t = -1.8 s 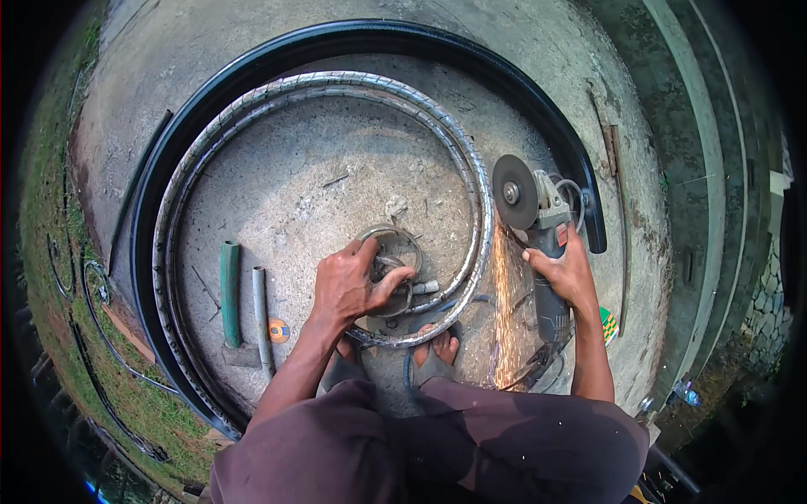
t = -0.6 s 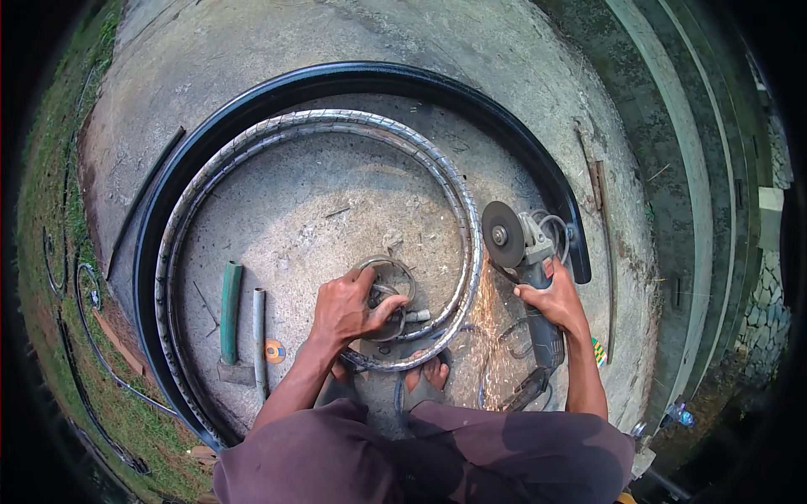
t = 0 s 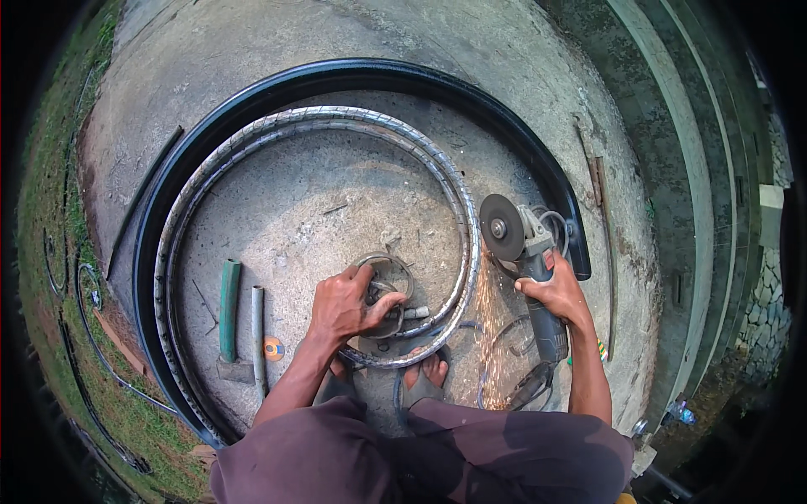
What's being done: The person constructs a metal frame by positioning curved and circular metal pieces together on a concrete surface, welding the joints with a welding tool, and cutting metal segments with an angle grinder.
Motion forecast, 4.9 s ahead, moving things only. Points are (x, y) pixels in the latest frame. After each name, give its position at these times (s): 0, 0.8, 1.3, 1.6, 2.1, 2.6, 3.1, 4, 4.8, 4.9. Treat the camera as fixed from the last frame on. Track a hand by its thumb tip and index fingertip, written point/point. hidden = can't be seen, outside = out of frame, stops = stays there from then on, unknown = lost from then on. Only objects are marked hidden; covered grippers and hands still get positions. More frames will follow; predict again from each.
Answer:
large silver metal spiral: (328, 116) (329, 116) (328, 118) (328, 117) (344, 115) (398, 131) stops
left hand: (401, 299)/(376, 271) (402, 299)/(376, 269) (403, 300)/(373, 272) (402, 301)/(371, 274) (399, 299)/(368, 276) (391, 296)/(363, 278) stops

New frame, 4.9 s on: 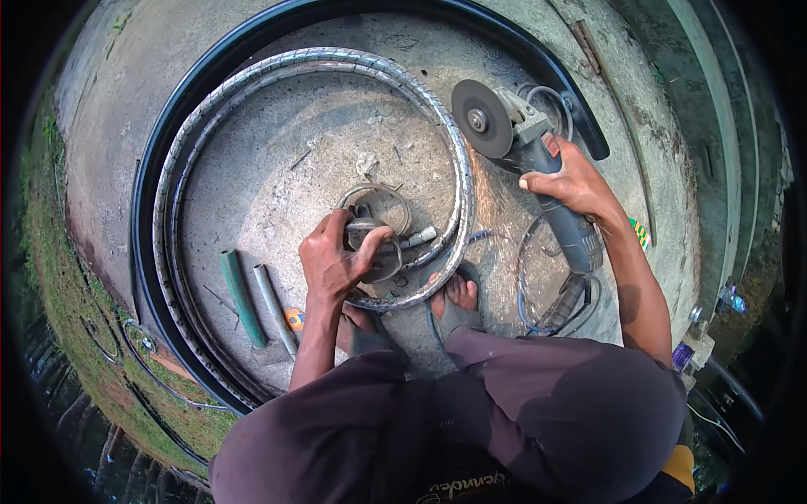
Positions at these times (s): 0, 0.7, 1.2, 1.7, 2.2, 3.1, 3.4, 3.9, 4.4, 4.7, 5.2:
angle grinder: (537, 159) (530, 148) (539, 148) (571, 207) (576, 194) (541, 151) (535, 155) (532, 158) (543, 158) (558, 161) (546, 218)
large silver metal spiral: (324, 58) (308, 64) (325, 48) (416, 96) (375, 57) (373, 60) (350, 56) (297, 55) (283, 59) (264, 70) (469, 95)
left hand: (388, 231)/(352, 222) (390, 229)/(353, 223) (390, 226)/(355, 218) (358, 208)/(328, 224) (360, 213)/(335, 222) (365, 231)/(341, 241) (369, 234)/(345, 241) (371, 234)/(350, 234) (378, 232)/(355, 232) (376, 228)/(355, 227) (528, 314)/(510, 227)
right hand: (526, 184)/(534, 146) (522, 174)/(537, 126) (520, 177)/(537, 133) (504, 202)/(527, 175) (530, 199)/(552, 170) (520, 185)/(546, 137) (518, 189)/(545, 137) (517, 189)/(543, 135) (526, 182)/(539, 140) (599, 150)/(552, 156) (572, 198)/(530, 173)

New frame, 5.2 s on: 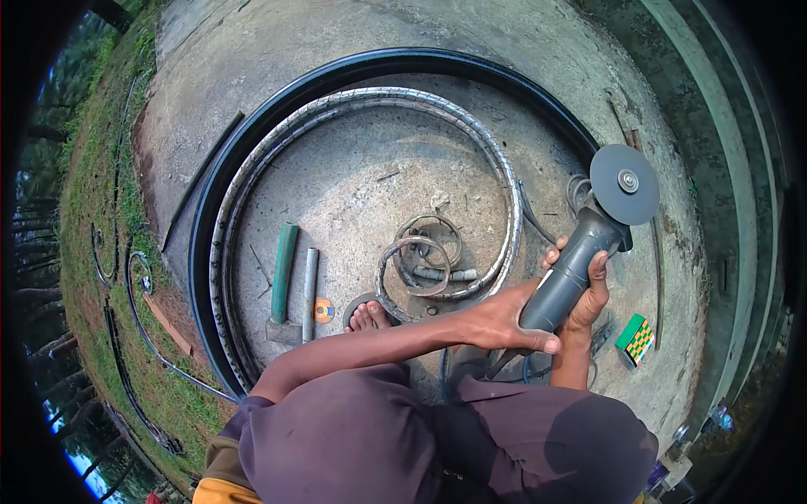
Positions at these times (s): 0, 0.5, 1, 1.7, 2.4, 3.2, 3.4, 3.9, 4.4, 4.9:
angle grinder: (586, 252) (622, 350) (584, 404) hidden hidden (605, 396) stops
large silver metal spiral: (378, 97) (378, 97) (378, 97) (381, 94) (412, 96) (438, 104) (438, 105) (440, 111) (455, 109) (436, 109)
small gray double metal scroll: (550, 239) (550, 239) (550, 239) (550, 239) (550, 239) (550, 239) (550, 239) (580, 248) stops
left hand: (551, 344)/(548, 280) (481, 260)/(478, 222) (287, 152)/(278, 121) (316, 132)/(311, 100) (304, 130)/(293, 120) (334, 123)/(325, 91) (358, 115)/(341, 86) (347, 107)/(329, 98) (505, 281)/(479, 230) (494, 301)/(502, 262)
right hand: (604, 257)/(575, 237) (601, 352)/(618, 353) (584, 398)/(581, 403) (597, 394)/(595, 403) (496, 285)/(526, 269) (530, 263)/(552, 260) (551, 254)/(569, 240) (549, 254)/(559, 238) stops

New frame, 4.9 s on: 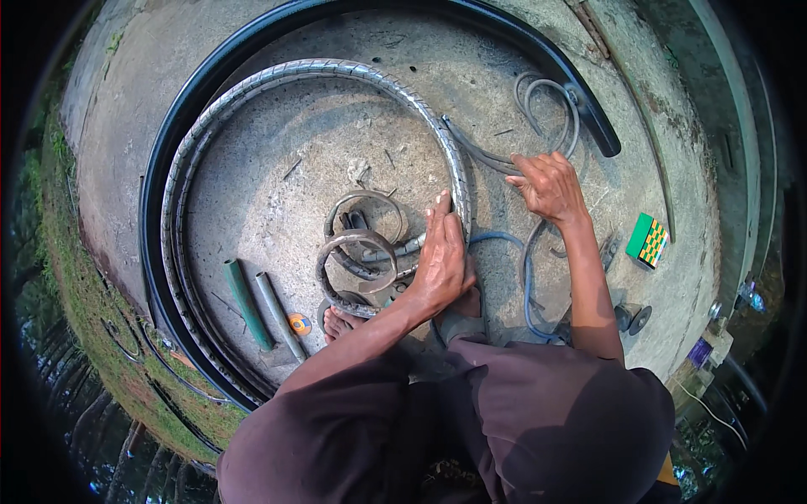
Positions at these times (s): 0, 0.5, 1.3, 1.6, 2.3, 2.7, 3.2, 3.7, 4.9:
welding electrode holder: (608, 252) (608, 252) (608, 252) (608, 252) (608, 252) (608, 252) (608, 252) (613, 278) (544, 187)
large silver metal spiral: (318, 68) (318, 73) (254, 97) (253, 106) (335, 66) (335, 66) (323, 65) (311, 75) (317, 70)
left hand: (463, 256)/(454, 212) (459, 260)/(452, 209) (482, 263)/(462, 211) (477, 256)/(456, 218) (374, 228)/(341, 194) (365, 242)/(340, 206) (346, 241)/(335, 206) (336, 251)/(324, 209) (459, 264)/(424, 212)
right hand: (511, 181)/(515, 157) (507, 182)/(515, 161) (518, 171)/(524, 148) (500, 189)/(508, 179) (481, 234)/(490, 225) (549, 268)/(565, 255) (588, 276)/(581, 289) (587, 279)/(592, 278) (534, 210)/(556, 194)

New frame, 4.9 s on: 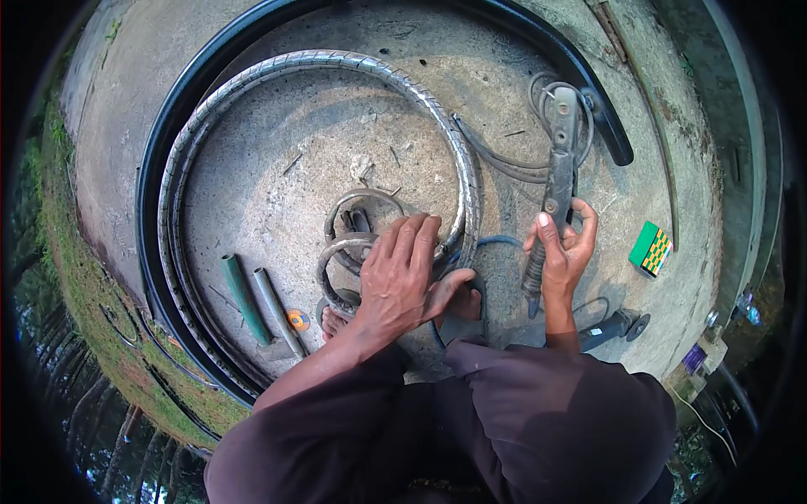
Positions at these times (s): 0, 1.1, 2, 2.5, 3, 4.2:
welding electrode holder: (556, 195) (594, 260) (594, 260) (594, 260) (594, 260) (584, 272)
large silver metal spiral: (322, 59) (325, 59) (319, 60) (312, 60) (310, 61) (238, 86)
small gray double metal scroll: (536, 174) (554, 173) (557, 174) (559, 175) (559, 175) (563, 170)
left hand: (463, 269)/(430, 214) (473, 241)/(455, 203) (473, 246)/(456, 202) (475, 247)/(458, 203) (473, 244)/(458, 199) (488, 239)/(470, 208)
right hand: (543, 216)/(565, 200) (474, 162)/(499, 174) (478, 159)/(498, 173) (479, 159)/(501, 171) (480, 161)/(499, 169) (587, 254)/(578, 260)

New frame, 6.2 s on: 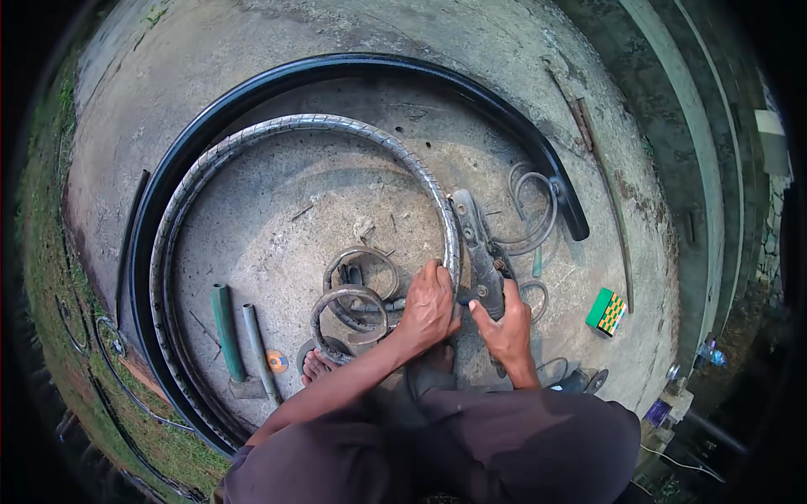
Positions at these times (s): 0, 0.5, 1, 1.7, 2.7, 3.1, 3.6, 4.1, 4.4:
welding electrode holder: (485, 271) (484, 270) (486, 272) (483, 269) (548, 292) (542, 298) (557, 307) (549, 328) (552, 330)
large silver metal spiral: (309, 122) (308, 122) (309, 122) (308, 121) (322, 114) (341, 123) (341, 123) (359, 138) (358, 144)
left hand: (452, 310)/(442, 278) (454, 312)/(442, 275) (454, 310)/(442, 276) (456, 311)/(444, 276) (460, 294)/(442, 271) (441, 285)/(420, 253) (353, 299)/(353, 260) (327, 299)/(339, 251) (339, 290)/(333, 249)
right hand: (474, 303)/(496, 283) (474, 302)/(489, 292) (472, 304)/(490, 286) (471, 303)/(490, 288) (517, 307)/(538, 292) (515, 305)/(532, 293) (533, 312)/(550, 305) (544, 328)/(542, 329) (540, 338)/(541, 340)

